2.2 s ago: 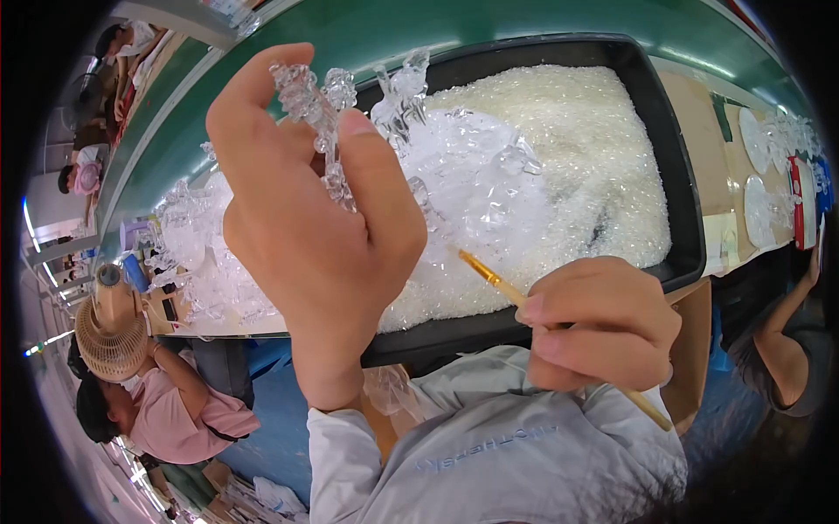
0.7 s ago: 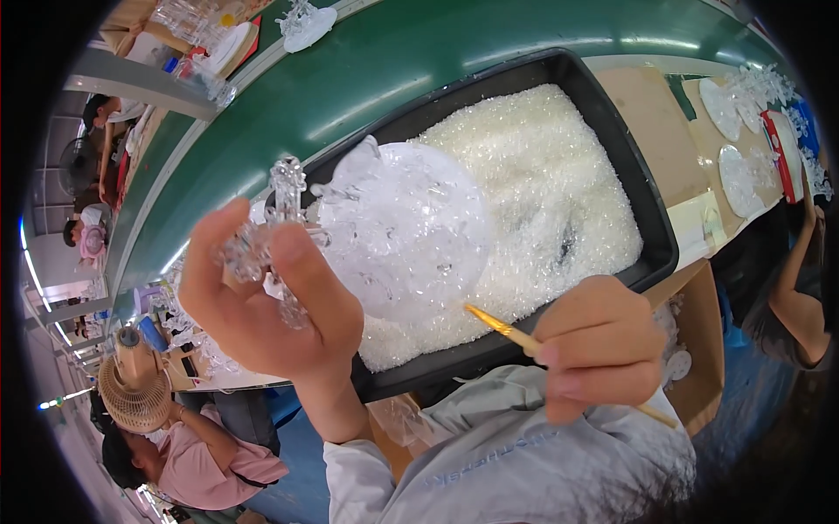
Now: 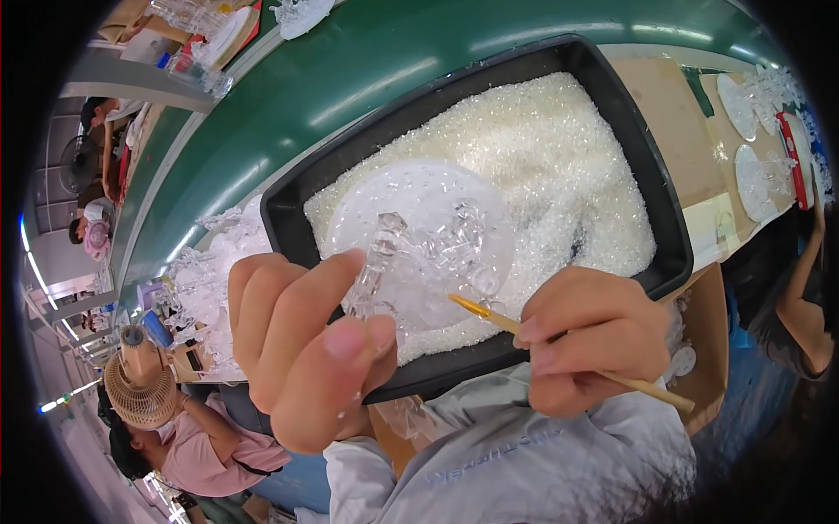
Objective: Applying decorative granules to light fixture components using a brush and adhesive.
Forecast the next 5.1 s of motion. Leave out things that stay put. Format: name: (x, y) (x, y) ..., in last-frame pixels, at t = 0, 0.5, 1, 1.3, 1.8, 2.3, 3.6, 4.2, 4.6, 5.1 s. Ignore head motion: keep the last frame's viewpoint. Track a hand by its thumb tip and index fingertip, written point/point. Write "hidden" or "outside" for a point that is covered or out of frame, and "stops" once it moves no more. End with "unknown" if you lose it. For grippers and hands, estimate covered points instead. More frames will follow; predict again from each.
small wooden paintbrush: (569, 354) (571, 354) (545, 363) (519, 380) (505, 376) (524, 353) (544, 356) (608, 354) (585, 344) (585, 341)
clear figurine ornament on round base: (414, 252) (417, 263) (427, 265) (431, 266) (430, 273) (418, 286) (414, 278) (424, 270) (419, 291) (427, 292)
left hand: (392, 294)/(342, 327) (406, 331)/(331, 361) (389, 307)/(343, 310) (348, 300)/(301, 295) (347, 296)/(301, 289) (347, 298)/(296, 265) (338, 291)/(291, 272) (401, 406)/(369, 435) (417, 462)/(400, 326) (424, 461)/(423, 339)
right hand: (529, 350)/(541, 341) (529, 353)/(541, 343) (503, 365)/(507, 352) (482, 375)/(493, 368) (472, 372)/(484, 365) (485, 345)/(501, 344) (498, 329)/(515, 334) (567, 371)/(615, 363) (540, 342)/(572, 336) (531, 340)/(562, 332)

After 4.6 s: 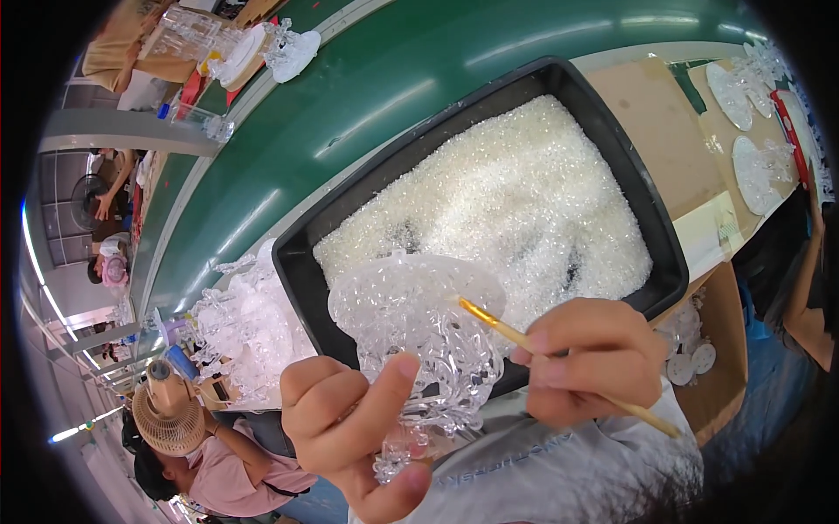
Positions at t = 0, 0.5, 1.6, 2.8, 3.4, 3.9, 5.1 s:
small wooden paintbrush: (570, 369) (571, 366) (595, 359) (556, 374) (545, 380) stops
clear figurine ornament on round base: (422, 327) (429, 329) (414, 301) (405, 300) (409, 303) (414, 304) (413, 312)
left hand: (422, 470)/(407, 357) (429, 471)/(426, 368) (309, 328)/(269, 343) (295, 319)/(251, 301) (335, 318)/(299, 315) (347, 345)/(293, 312) (337, 358)/(283, 348)
right hand: (532, 368)/(555, 364) (524, 365)/(546, 361) (551, 363)/(573, 350) (518, 368)/(525, 365) (503, 366)/(511, 366) (506, 370)/(509, 372) (495, 361)/(500, 363)

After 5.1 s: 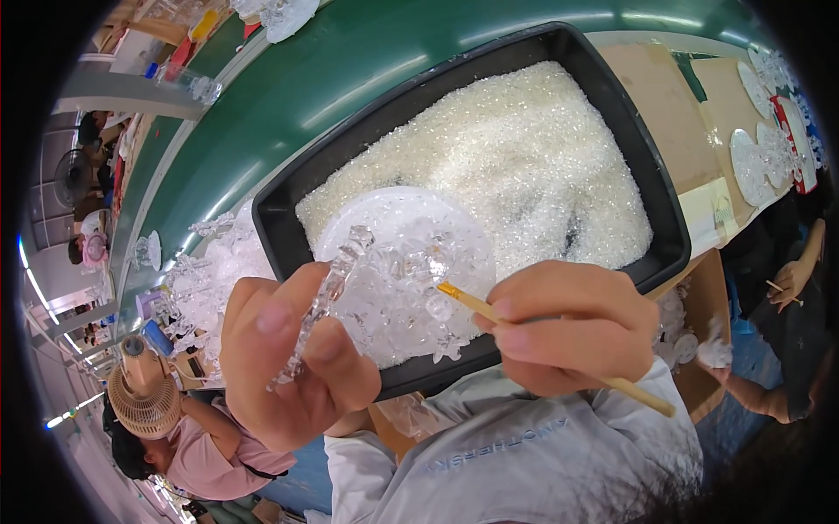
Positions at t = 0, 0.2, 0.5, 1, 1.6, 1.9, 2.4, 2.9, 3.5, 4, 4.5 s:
small wooden paintbrush: (556, 347) (561, 347) (544, 360) (570, 335) (540, 313) (536, 321) (599, 303) (677, 298) (675, 321) (685, 274) (620, 256)
clear figurine ornament on round base: (400, 272) (402, 272) (400, 273) (420, 242) (397, 213) (398, 222) (356, 170) (175, 104) outside stops
clear figurine ornament on round base: (149, 250) (149, 250) (149, 250) (149, 250) (149, 250) (149, 250) (149, 250) (149, 250) (173, 199) hidden (573, 251)
left hand: (313, 319)/(245, 299) (319, 316)/(260, 295) (311, 305)/(256, 283) (331, 244)/(301, 229) (331, 219)/(306, 197) (336, 240)/(322, 221) (272, 112)/(234, 77) (274, 46)/(256, 43) (172, 195)/(169, 196) (142, 136)/(135, 119) (465, 187)/(446, 125)
right hand: (496, 325)/(508, 323) (500, 328)/(512, 325) (497, 347)/(504, 344) (536, 321)/(542, 314) (505, 298)/(516, 308) (510, 307)/(521, 317) (560, 301)/(582, 300) (666, 281)/(671, 252) (668, 242)/(652, 229) (664, 198)/(638, 160) (590, 190)/(596, 149)

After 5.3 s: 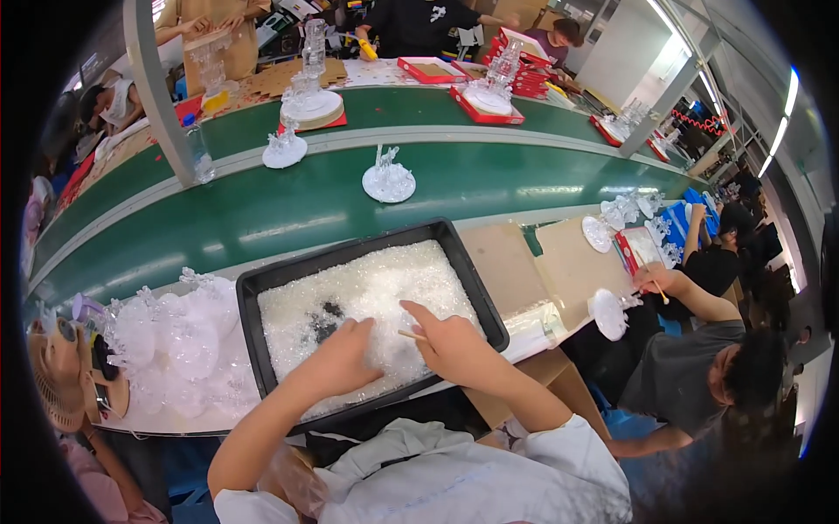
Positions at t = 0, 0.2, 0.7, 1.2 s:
small wooden paintbrush: (413, 335) (429, 334) (404, 349) (452, 321)
clear figurine ornament on round base: (391, 338) (380, 329) (380, 335) (384, 305)
left hand: (378, 378)/(371, 320) (356, 392)/(350, 343) (370, 386)/(366, 359) (308, 297)/(310, 267)
right hand: (418, 340)/(409, 304) (428, 348)/(410, 312) (398, 355)/(417, 344) (419, 307)/(413, 319)

